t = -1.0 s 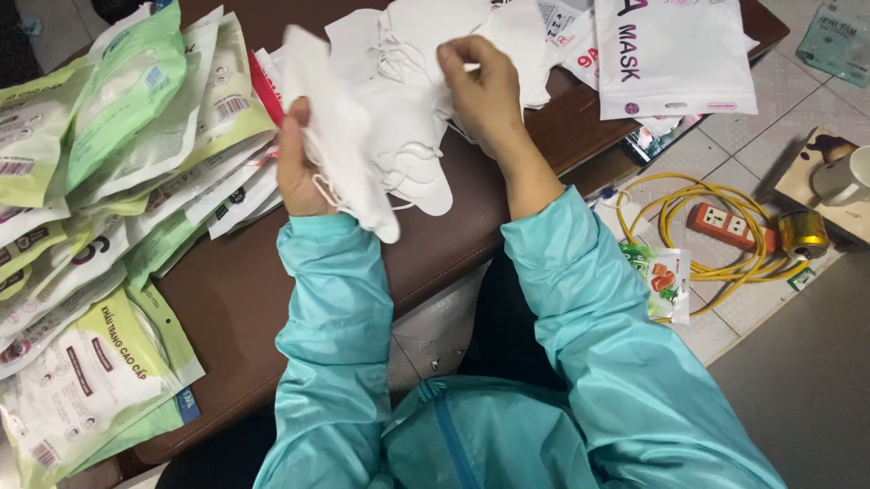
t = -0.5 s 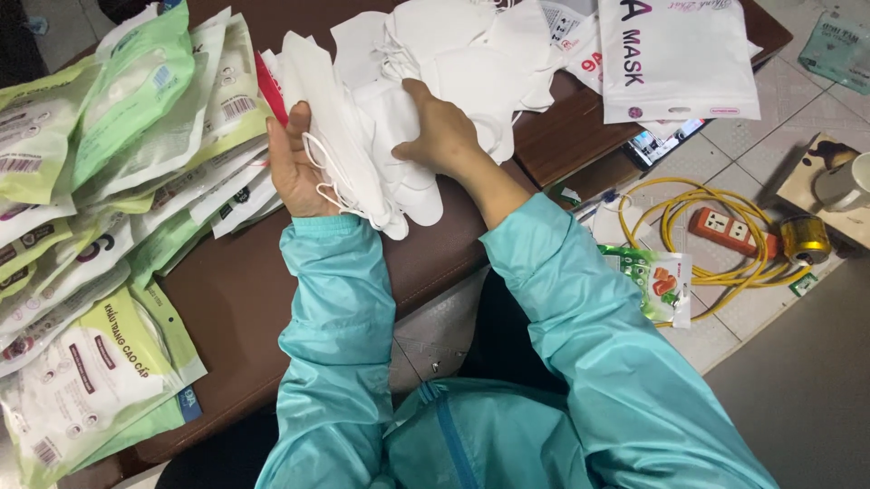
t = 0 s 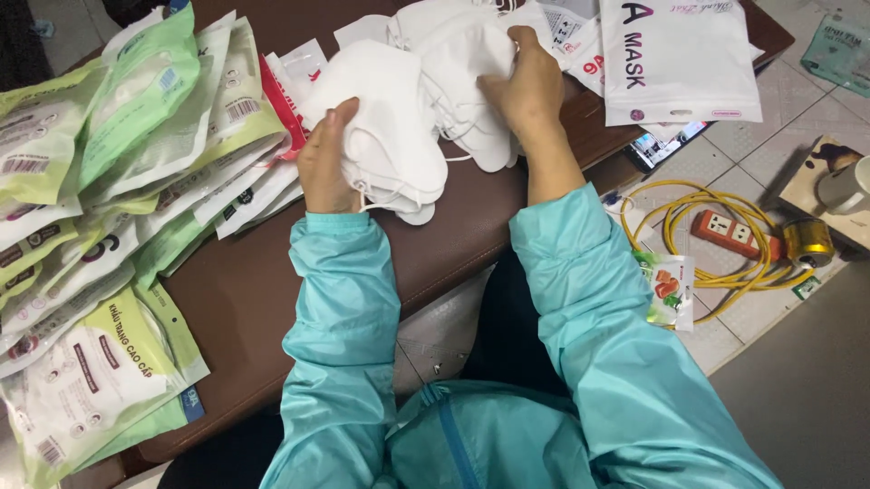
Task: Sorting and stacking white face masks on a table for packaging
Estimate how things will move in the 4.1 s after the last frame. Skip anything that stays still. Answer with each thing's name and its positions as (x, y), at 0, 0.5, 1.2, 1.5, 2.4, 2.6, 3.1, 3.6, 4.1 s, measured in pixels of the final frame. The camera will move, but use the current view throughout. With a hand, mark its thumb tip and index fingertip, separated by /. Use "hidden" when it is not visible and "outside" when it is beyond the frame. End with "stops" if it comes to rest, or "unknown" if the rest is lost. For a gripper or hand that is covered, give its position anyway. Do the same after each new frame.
stack of white face masks: (378, 136) (385, 138) (389, 139) (390, 140) (392, 152) (390, 146) (390, 146) (401, 136) (383, 119)
white face mask: (473, 71) (475, 38) (380, 106) (383, 107) hidden hidden hidden hidden hidden
white face mask: hidden hidden (458, 74) (461, 72) (391, 93) (383, 89) (386, 91) (402, 86) (375, 88)
white face mask: hidden hidden hidden hidden hidden (455, 84) (457, 80) (491, 51) (531, 80)
left hand: (333, 113)/(349, 103) (350, 114)/(358, 106) (356, 118)/(363, 130) (358, 117)/(362, 138) (365, 116)/(352, 166) (359, 112)/(359, 99) (363, 112)/(368, 114) (380, 116)/(383, 118) (356, 110)/(356, 101)
right hand: (486, 80)/(511, 36) (516, 20)/(520, 22) (466, 69)/(501, 33) (487, 64)/(498, 32) (434, 58)/(438, 59) (484, 45)/(482, 38) (445, 102)/(488, 48) outside (561, 35)/(528, 59)

